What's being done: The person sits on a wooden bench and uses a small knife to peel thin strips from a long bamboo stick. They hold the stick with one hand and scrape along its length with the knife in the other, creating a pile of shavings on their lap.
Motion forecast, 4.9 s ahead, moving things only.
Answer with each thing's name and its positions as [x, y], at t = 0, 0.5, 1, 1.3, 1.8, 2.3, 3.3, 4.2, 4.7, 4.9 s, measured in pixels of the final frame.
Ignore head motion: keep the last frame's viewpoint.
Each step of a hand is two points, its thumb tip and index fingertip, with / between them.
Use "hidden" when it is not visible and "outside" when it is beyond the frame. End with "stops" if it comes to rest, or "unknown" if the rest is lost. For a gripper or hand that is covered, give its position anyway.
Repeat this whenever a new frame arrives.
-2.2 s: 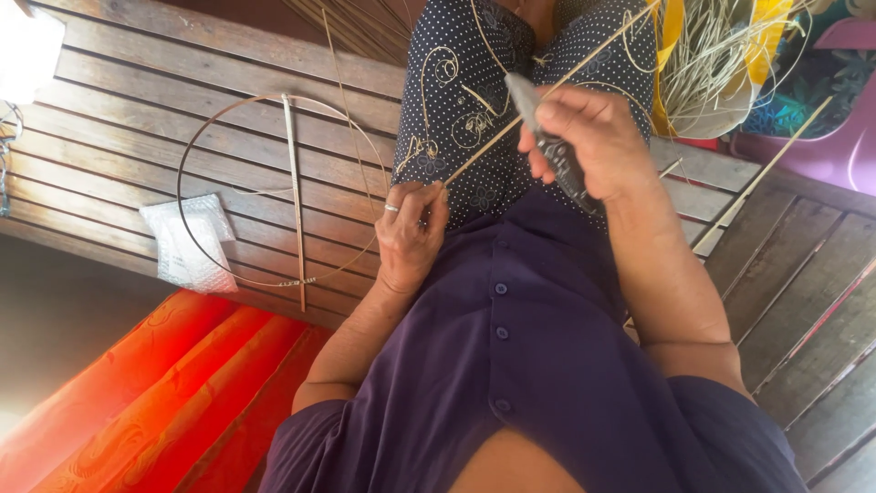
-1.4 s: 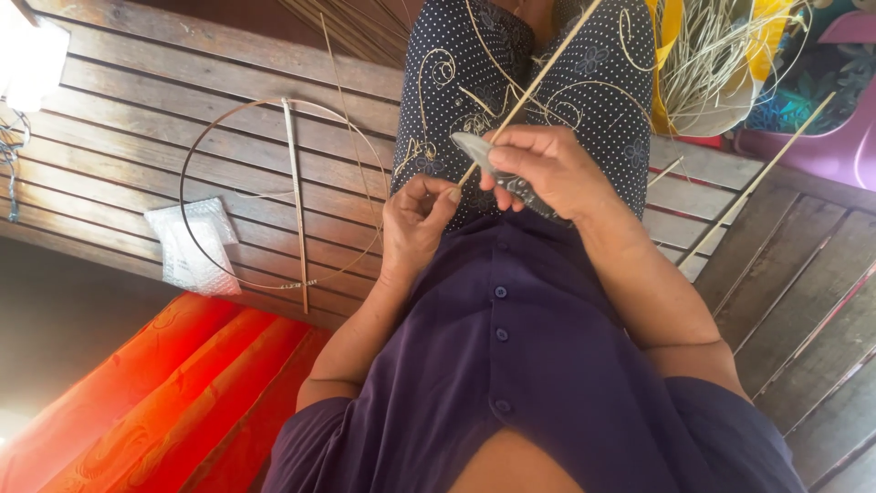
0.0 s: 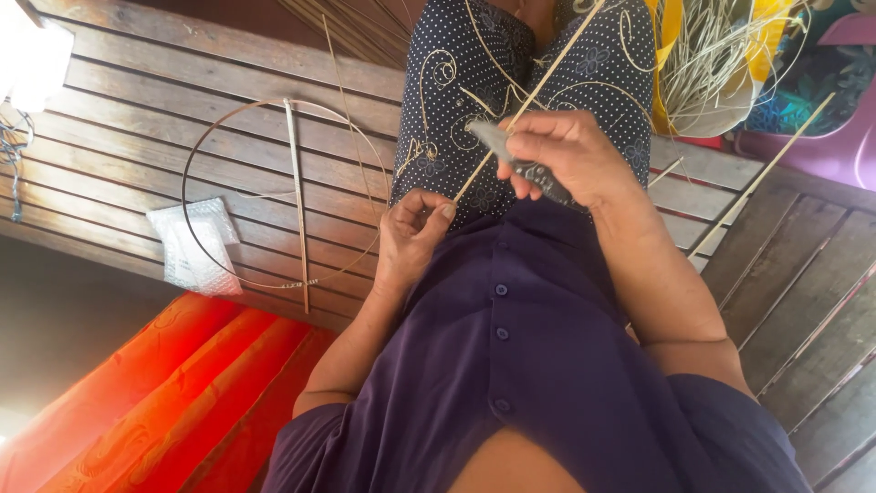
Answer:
small knife with black handle: [517, 160] [536, 133] [512, 161] [544, 142] [575, 113] [644, 60] [570, 115] [524, 183] [555, 155] [566, 135]
long thin bamboo stick: [526, 104] [526, 105] [520, 101] [525, 112] [523, 119] [511, 133] [476, 90] [547, 122] [524, 142] [512, 143]
left hand: [449, 207]/[450, 212] [448, 205]/[455, 198] [455, 190]/[457, 187] [445, 208]/[447, 207] [422, 237]/[425, 236] [384, 254]/[387, 254] [525, 86]/[530, 88] [486, 175]/[496, 170] [464, 200]/[474, 198] [453, 207]/[460, 209]
right hand: [509, 145]/[498, 146] [523, 114]/[512, 113] [499, 145]/[489, 155] [526, 120]/[516, 122] [557, 87]/[556, 101] [638, 18]/[632, 30] [578, 85]/[572, 51] [519, 170]/[501, 153] [545, 138]/[530, 130] [556, 116]/[546, 111]

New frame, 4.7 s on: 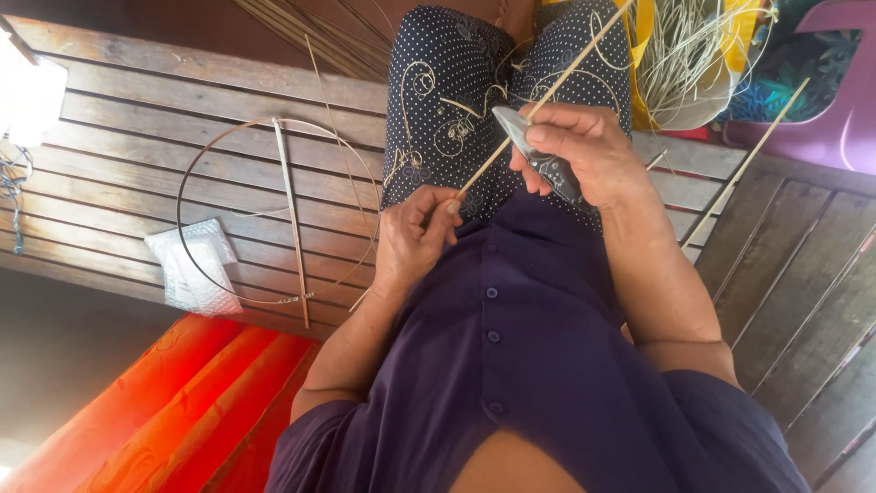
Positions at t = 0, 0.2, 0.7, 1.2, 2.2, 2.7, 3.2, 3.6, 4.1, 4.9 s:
small knife with black handle: [537, 153] [546, 133] [612, 62] [471, 185] [569, 104] [630, 72] [481, 203] [527, 165] [584, 120] [481, 205]
long thin bamboo stick: [506, 142] [495, 145] [477, 151] [479, 131] [485, 145] [444, 146] [484, 147] [498, 152] [504, 151] [482, 143]
left hand: [452, 203]/[461, 200] [441, 210]/[448, 212] [404, 228]/[411, 230] [443, 180]/[447, 180] [411, 227]/[414, 224] [407, 215]/[406, 208] [448, 205]/[449, 201] [449, 218]/[455, 214] [425, 238]/[431, 237] [449, 199]/[460, 202]
right hand: [526, 137]/[511, 131] [535, 115]/[525, 111] [603, 18]/[604, 30] [460, 176]/[442, 158] [556, 77]/[549, 80] [632, 29]/[614, 41] [471, 192]/[446, 176] [510, 145]/[494, 148] [573, 91]/[565, 103] [470, 194]/[442, 178]

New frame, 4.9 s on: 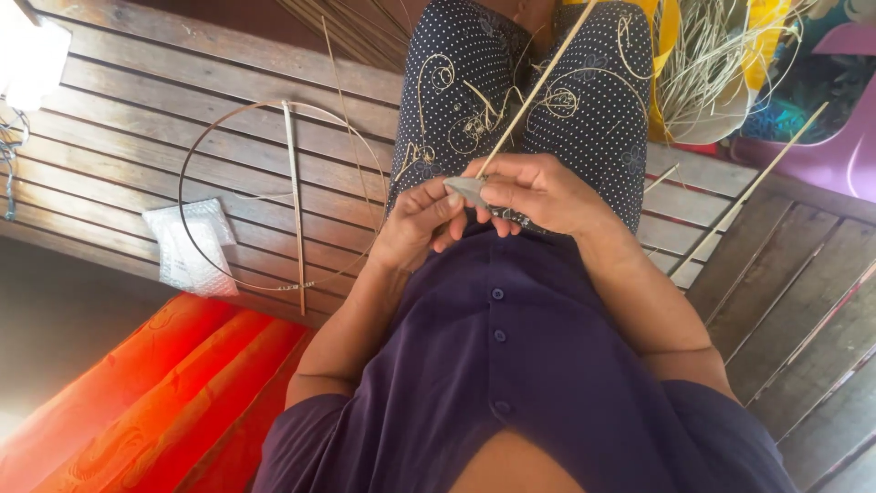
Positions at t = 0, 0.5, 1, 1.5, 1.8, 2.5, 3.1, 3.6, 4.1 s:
small knife with black handle: [494, 205] [545, 165] [606, 122] [592, 128] [499, 198] [504, 200] [544, 163] [562, 131] [672, 78]
long thin bamboo stick: [500, 142] [527, 142] [529, 144] [481, 124] [508, 128] [505, 144] [516, 150] [504, 152] [451, 137]
left hand: [461, 197]/[472, 201] [452, 228]/[462, 232] [437, 239]/[446, 248] [433, 208]/[439, 212] [461, 187]/[467, 185] [468, 190]/[473, 192] [460, 214]/[465, 213] [434, 234]/[435, 239] [401, 241]/[400, 252]
right hand: [484, 194]/[457, 175] [540, 148]/[515, 137] [592, 106]/[578, 116] [583, 106]/[570, 88] [481, 183]/[465, 172] [490, 188]/[474, 178] [532, 142]/[522, 151] [552, 107]/[543, 111] [639, 42]/[643, 57]

